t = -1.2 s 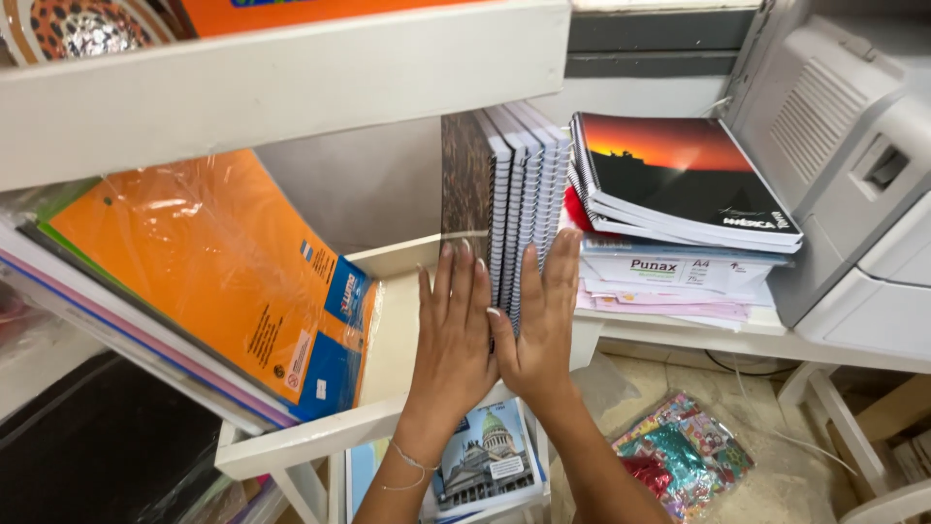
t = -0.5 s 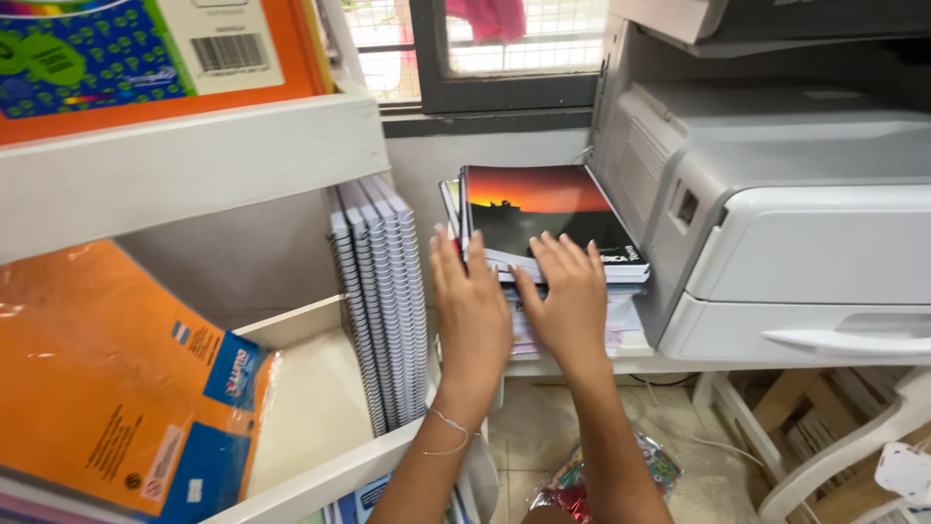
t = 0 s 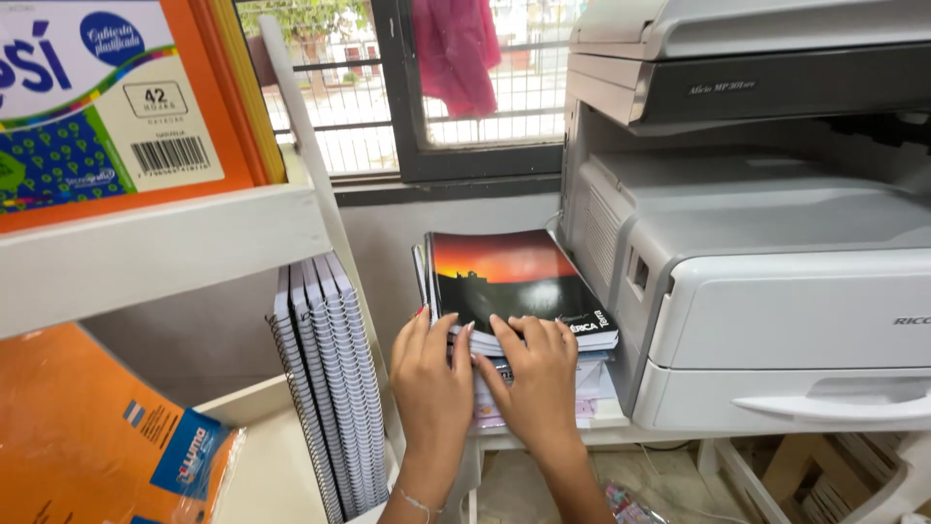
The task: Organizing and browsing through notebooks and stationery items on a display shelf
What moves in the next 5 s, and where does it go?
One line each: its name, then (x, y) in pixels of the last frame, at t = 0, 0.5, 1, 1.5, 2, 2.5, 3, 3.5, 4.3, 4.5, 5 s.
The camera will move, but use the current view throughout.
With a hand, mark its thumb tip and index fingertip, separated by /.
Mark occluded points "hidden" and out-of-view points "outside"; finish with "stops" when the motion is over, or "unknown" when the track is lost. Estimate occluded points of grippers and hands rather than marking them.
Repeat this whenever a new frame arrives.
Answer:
spiral notebook with sunset cover: (512, 282) (506, 284) (522, 301) (543, 296) (385, 378) outside (128, 478) (212, 429) (167, 428) (162, 423) (190, 405)
left hand: (464, 330)/(453, 318) (470, 342)/(450, 304) (452, 359)/(447, 308) (476, 453)/(425, 342) outside/(285, 474) outside outside outside outside outside/(68, 517) outside/(161, 471)
right hand: (478, 353)/(492, 321) (489, 338)/(484, 312) (514, 400)/(511, 333) (514, 442)/(532, 401) outside outside outside outside outside/(69, 518) outside/(76, 472) (140, 479)/(154, 441)

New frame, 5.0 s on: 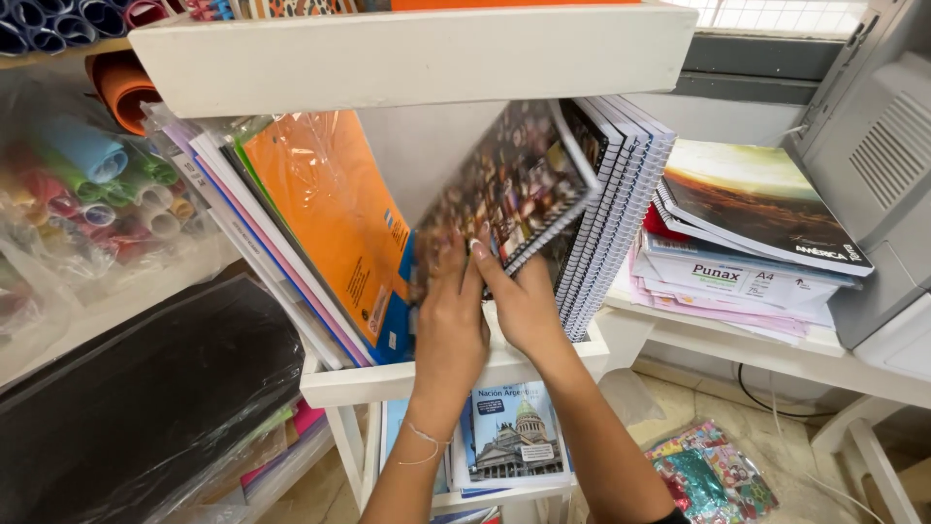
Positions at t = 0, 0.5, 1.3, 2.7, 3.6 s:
spiral notebook with sunset cover: (498, 204) (531, 196) (541, 201) stops
left hand: (474, 286)/(482, 246) (540, 262)/(511, 212) (543, 331)/(545, 257) (529, 290)/(530, 223) unknown
right hand: (475, 244)/(473, 223) (518, 238)/(539, 195) (554, 250)/(571, 253) (550, 304)/(592, 244) unknown

